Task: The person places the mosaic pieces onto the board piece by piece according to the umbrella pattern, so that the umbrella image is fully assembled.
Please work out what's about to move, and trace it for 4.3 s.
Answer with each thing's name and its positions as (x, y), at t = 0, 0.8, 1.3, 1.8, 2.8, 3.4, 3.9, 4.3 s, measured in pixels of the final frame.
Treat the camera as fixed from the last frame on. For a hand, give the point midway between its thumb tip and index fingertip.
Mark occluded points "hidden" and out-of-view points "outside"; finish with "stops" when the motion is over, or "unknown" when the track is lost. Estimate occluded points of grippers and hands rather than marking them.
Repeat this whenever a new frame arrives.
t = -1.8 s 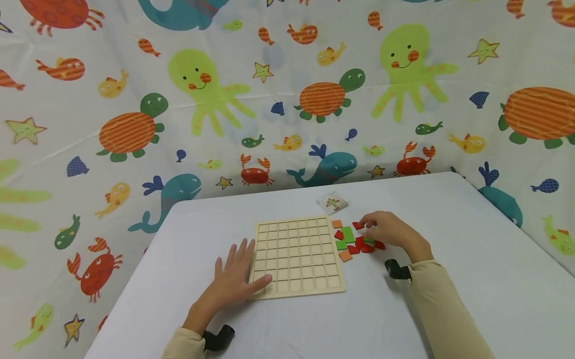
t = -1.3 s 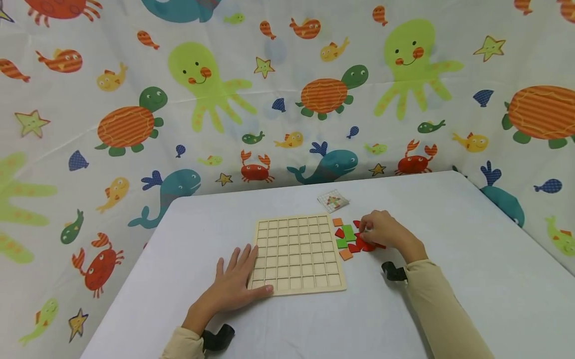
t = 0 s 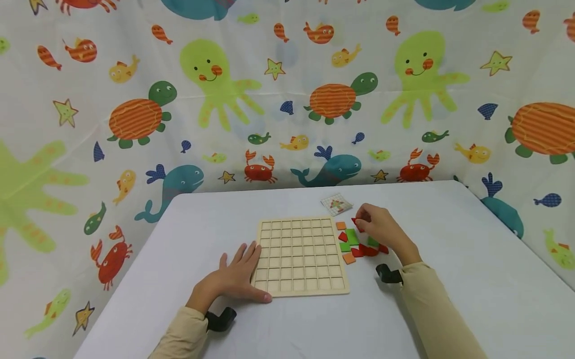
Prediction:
red triangle tile: (355, 221) (298, 205) (295, 220) (295, 231) stops
right hand: (351, 223) (295, 204) (291, 219) (291, 230) (290, 234) (305, 217) (341, 214) (360, 223)

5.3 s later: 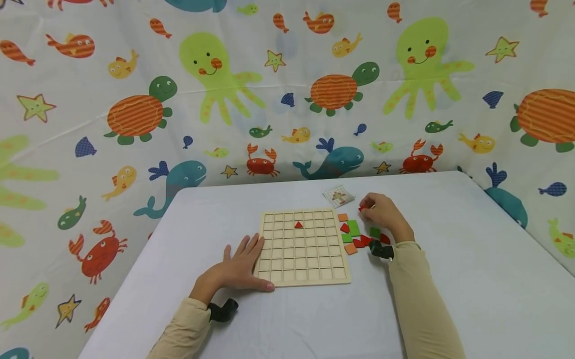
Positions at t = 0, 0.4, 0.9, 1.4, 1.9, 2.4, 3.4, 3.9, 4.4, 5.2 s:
red quarter-circle tile: (361, 208) (349, 205) (331, 205) (304, 215) (290, 226) (287, 233) stops
right hand: (356, 209) (345, 203) (327, 203) (300, 213) (285, 225) (281, 231) (280, 233) (298, 216) (332, 211) (347, 226)

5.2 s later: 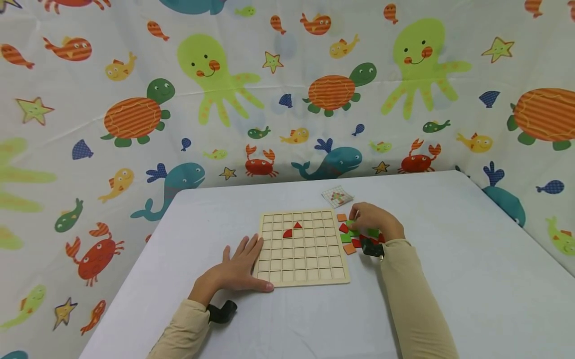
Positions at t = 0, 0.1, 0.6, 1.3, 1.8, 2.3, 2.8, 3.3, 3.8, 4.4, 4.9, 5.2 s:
green square tile: (350, 224) (351, 225) (350, 220) (328, 213) (311, 219) (299, 232) stops
right hand: (346, 226) (347, 226) (346, 218) (325, 211) (307, 218) (295, 230) (293, 232) (293, 234) (304, 224) (336, 220) (339, 230) (338, 228)

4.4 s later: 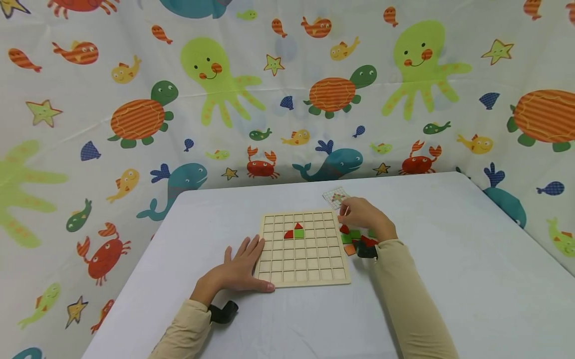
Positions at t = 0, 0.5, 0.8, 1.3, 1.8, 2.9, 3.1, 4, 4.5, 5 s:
red quarter-circle tile: (344, 229) (344, 229) (343, 227) (341, 220) (322, 221) (308, 232) stops
right hand: (336, 220) (339, 231) (338, 229) (334, 216) (317, 218) (302, 229) (301, 230) (292, 226) (310, 213) (345, 221)

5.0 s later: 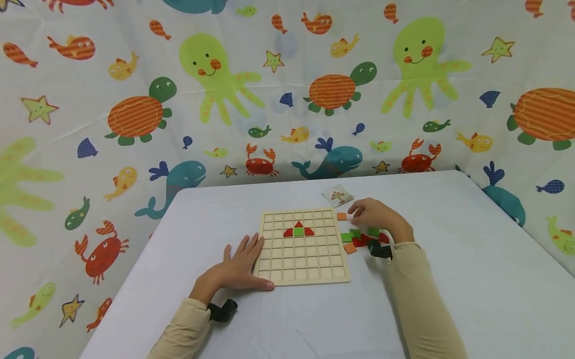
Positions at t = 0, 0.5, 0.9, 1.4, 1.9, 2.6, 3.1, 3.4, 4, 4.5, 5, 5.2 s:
red quarter-circle tile: (384, 237) (384, 237) (384, 237) (384, 231) (386, 221) (358, 210) (328, 213) (309, 217) (282, 228) (277, 240) stops
right hand: (345, 219) (357, 227) (371, 232) (382, 234) (382, 228) (353, 209) (324, 211) (304, 217) (278, 227) (273, 237) stops

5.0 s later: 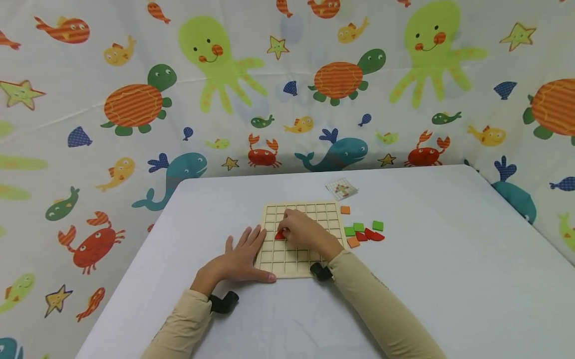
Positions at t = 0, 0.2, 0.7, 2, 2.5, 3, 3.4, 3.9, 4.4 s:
green square tile: hidden hidden hidden (369, 235) (356, 228) (343, 220) (333, 214) (295, 222) (284, 235)
right hand: (275, 234) (274, 235) (294, 216) (364, 233) unknown

